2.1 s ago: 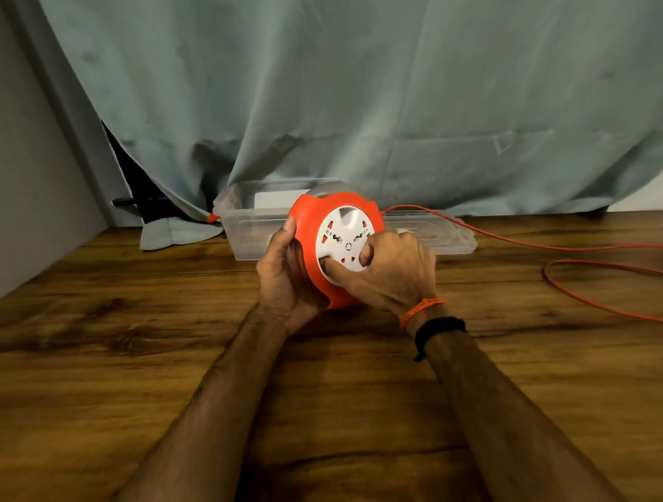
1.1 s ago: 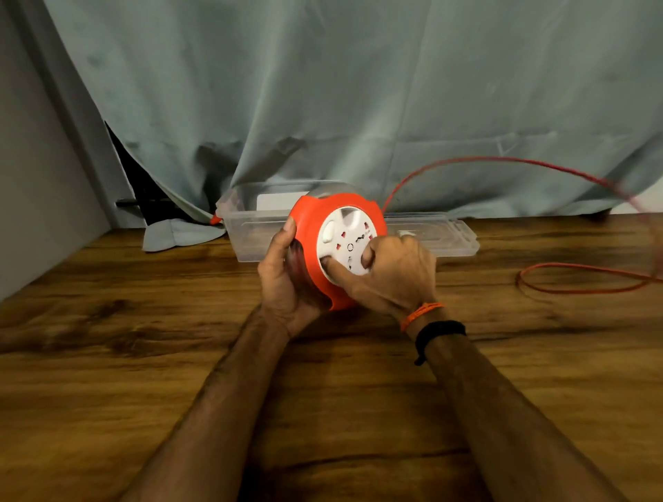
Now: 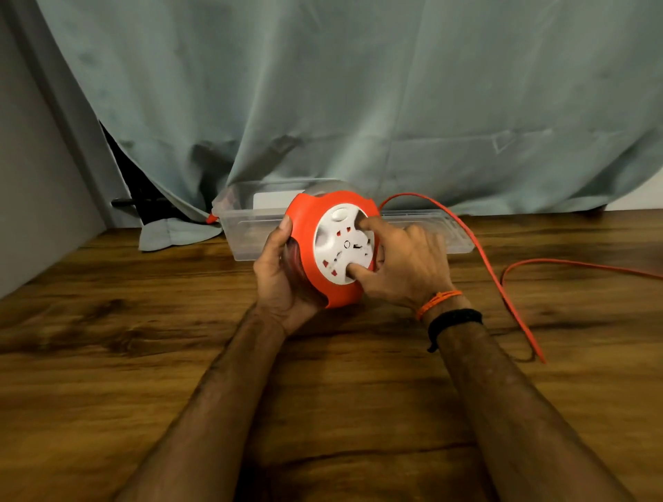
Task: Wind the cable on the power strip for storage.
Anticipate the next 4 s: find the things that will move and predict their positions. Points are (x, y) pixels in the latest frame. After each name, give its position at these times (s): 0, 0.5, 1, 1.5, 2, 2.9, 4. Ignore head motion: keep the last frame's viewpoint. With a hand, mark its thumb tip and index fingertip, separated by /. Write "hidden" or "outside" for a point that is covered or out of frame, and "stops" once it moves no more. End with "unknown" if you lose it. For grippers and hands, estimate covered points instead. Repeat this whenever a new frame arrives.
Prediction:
right hand: (345, 265)/(357, 219) (322, 244)/(359, 267) (353, 260)/(349, 211) (318, 255)/(362, 258) (363, 259)/(348, 218) (320, 254)/(363, 265) (324, 260)/(363, 260)

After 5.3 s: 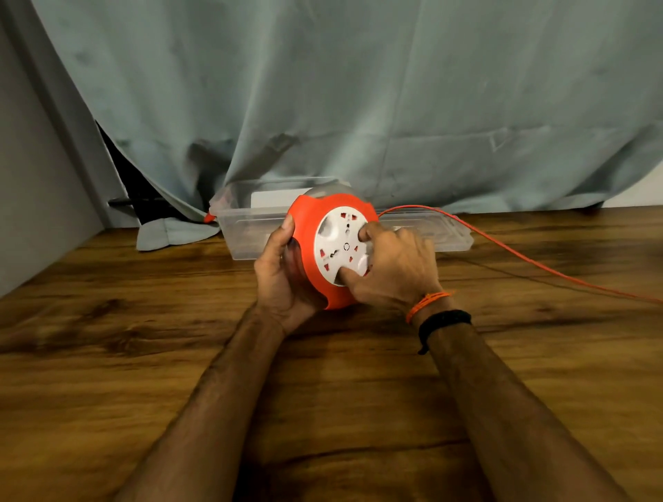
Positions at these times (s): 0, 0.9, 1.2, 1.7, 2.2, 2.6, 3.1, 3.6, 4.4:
right hand: (338, 267)/(357, 228) (361, 256)/(338, 210) (353, 255)/(342, 209) (314, 244)/(357, 266) (353, 257)/(345, 212) (339, 263)/(354, 221) (320, 245)/(360, 266) (352, 261)/(345, 208) (327, 251)/(362, 264)

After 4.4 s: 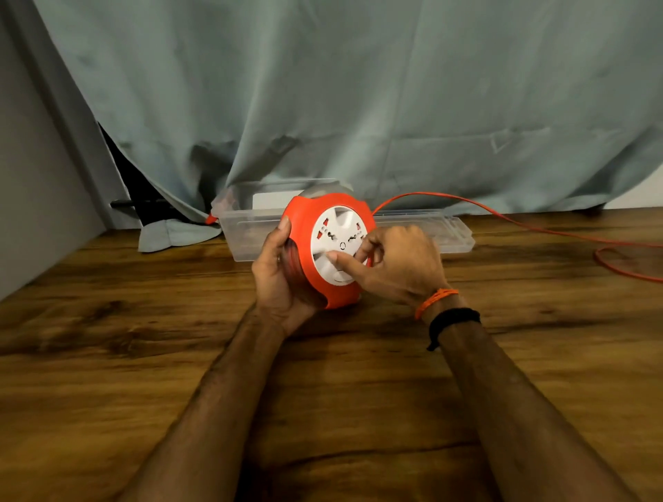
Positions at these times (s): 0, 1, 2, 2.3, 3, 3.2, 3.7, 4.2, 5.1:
right hand: (329, 252)/(364, 265) (318, 249)/(362, 271) (354, 260)/(348, 208) (329, 260)/(362, 242) (354, 262)/(357, 228) (351, 267)/(352, 217) (332, 266)/(367, 246) (326, 246)/(363, 269) (341, 269)/(357, 227)

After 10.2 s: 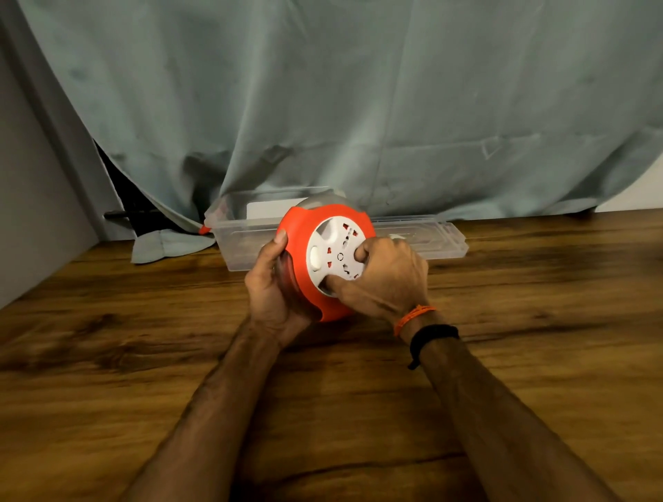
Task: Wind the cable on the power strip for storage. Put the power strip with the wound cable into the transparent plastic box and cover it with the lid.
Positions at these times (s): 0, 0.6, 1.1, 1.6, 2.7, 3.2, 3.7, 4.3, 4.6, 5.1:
orange and white round power strip reel with cable: (328, 260) (322, 255) (317, 251) (328, 262) (269, 314) (170, 355) (155, 370) (168, 369) stops
transparent plastic box: (264, 228) (264, 228) (264, 228) (264, 228) (264, 228) (264, 228) (264, 228) (264, 228) (264, 228) (278, 220)
right hand: (321, 276)/(353, 254) (309, 271)/(340, 272) (360, 226)/(375, 245) (373, 212)/(357, 220) (304, 269)/(298, 263) (205, 313)/(208, 299) (186, 336)/(195, 310) (301, 268)/(308, 249) (332, 226)/(343, 214) (325, 198)/(333, 205)

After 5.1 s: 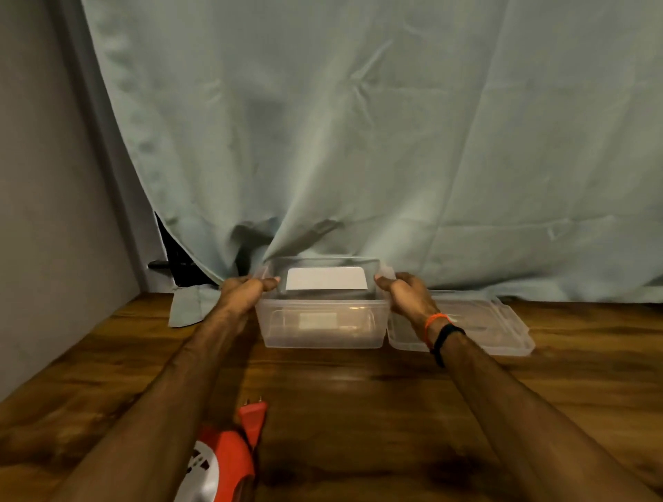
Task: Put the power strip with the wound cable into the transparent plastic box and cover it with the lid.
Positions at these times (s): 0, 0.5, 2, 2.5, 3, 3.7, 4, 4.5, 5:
orange and white round power strip reel with cable: (207, 472) (207, 472) (207, 472) (207, 472) (178, 479) (256, 345) (408, 354) (428, 405) (427, 462)
transparent plastic box: (324, 304) (328, 327) outside outside outside outside outside outside outside
left hand: (279, 278)/(267, 280) (276, 302)/(266, 292) (275, 422)/(242, 412) outside outside/(88, 498) (173, 402)/(153, 355) (311, 361)/(305, 357) (335, 412)/(344, 399) (337, 420)/(335, 397)
right hand: (374, 278)/(379, 280) (395, 300)/(387, 296) (490, 416)/(493, 368) outside/(205, 444) (193, 485)/(244, 432) (259, 317)/(304, 291) (442, 332)/(468, 298) (468, 404)/(466, 387) (483, 464)/(483, 462)

